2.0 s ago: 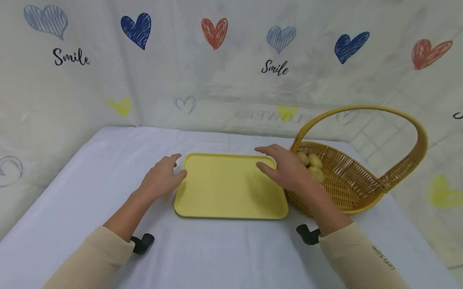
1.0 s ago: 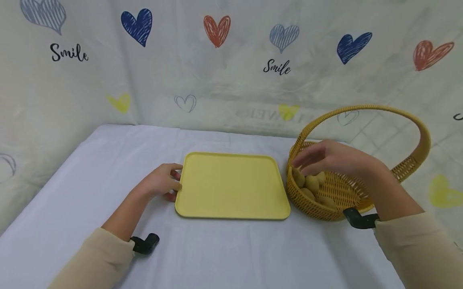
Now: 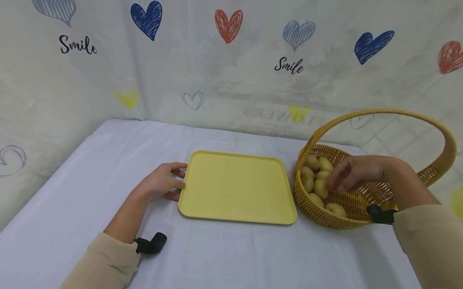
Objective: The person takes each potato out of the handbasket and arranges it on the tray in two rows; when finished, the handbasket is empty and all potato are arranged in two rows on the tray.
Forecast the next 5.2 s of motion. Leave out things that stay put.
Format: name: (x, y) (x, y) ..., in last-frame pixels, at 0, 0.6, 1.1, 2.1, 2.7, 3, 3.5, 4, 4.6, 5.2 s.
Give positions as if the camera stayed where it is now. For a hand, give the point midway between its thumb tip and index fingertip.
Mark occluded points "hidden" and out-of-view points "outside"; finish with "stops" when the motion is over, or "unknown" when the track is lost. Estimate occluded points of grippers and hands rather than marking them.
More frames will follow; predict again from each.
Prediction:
small yellow potato: (336, 210) (336, 210) (336, 210) (338, 210) (337, 206) (336, 200) (326, 184) (313, 175) (293, 174) (274, 162)
right hand: (341, 190) (344, 202) (343, 206) (342, 208) (342, 202) (344, 193) (337, 177) (324, 170) (305, 170) (282, 159)

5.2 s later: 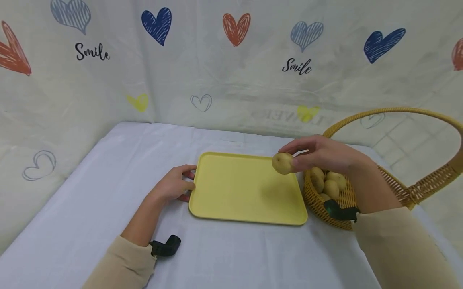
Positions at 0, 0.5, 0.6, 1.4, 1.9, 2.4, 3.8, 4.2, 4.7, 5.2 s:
small yellow potato: (283, 163) (265, 156) (262, 157) (229, 157) (217, 159) (212, 160) (214, 156) stops
right hand: (292, 160) (271, 152) (267, 153) (235, 155) (222, 157) (216, 155) (230, 147) (243, 140) (261, 138) (284, 136)

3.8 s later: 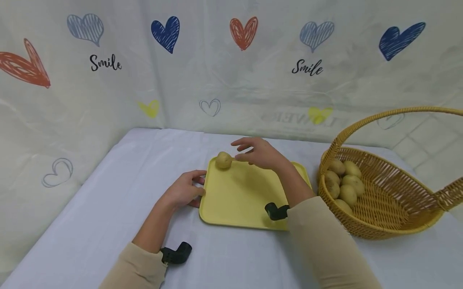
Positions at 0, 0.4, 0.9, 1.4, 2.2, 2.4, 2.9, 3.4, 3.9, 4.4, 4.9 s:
right hand: (240, 152) (252, 144) (271, 142) (295, 140) (335, 167) (340, 170) (351, 183) (352, 196) (352, 201) (356, 208) (355, 212)

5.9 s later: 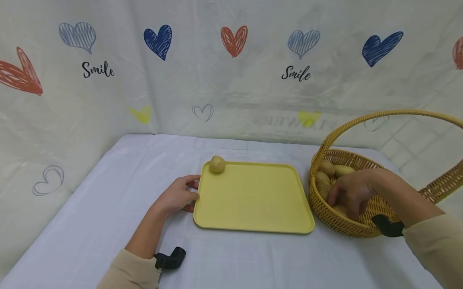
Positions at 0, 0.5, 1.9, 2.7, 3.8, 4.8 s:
small yellow potato: (341, 210) (341, 209) (324, 180) (301, 169) (269, 153) (246, 164)
right hand: (350, 213) (353, 211) (331, 178) (306, 168) (274, 150) (251, 162)

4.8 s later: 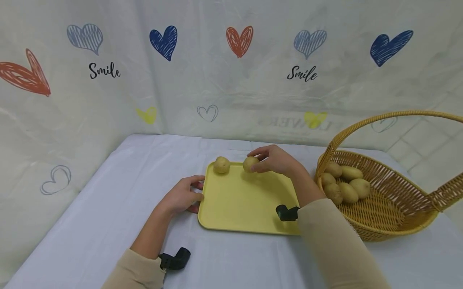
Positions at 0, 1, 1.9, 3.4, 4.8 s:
right hand: (256, 163) (251, 163) (252, 156) (267, 157) (293, 171)

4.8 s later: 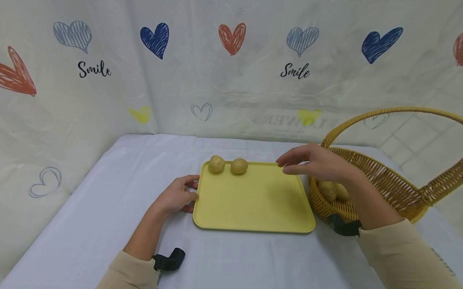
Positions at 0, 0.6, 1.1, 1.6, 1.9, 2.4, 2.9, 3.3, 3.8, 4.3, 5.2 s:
right hand: (287, 169) (299, 169) (316, 172) (334, 172) (338, 176) (332, 184) (331, 193) (334, 198) (333, 196) (331, 188) (339, 183)

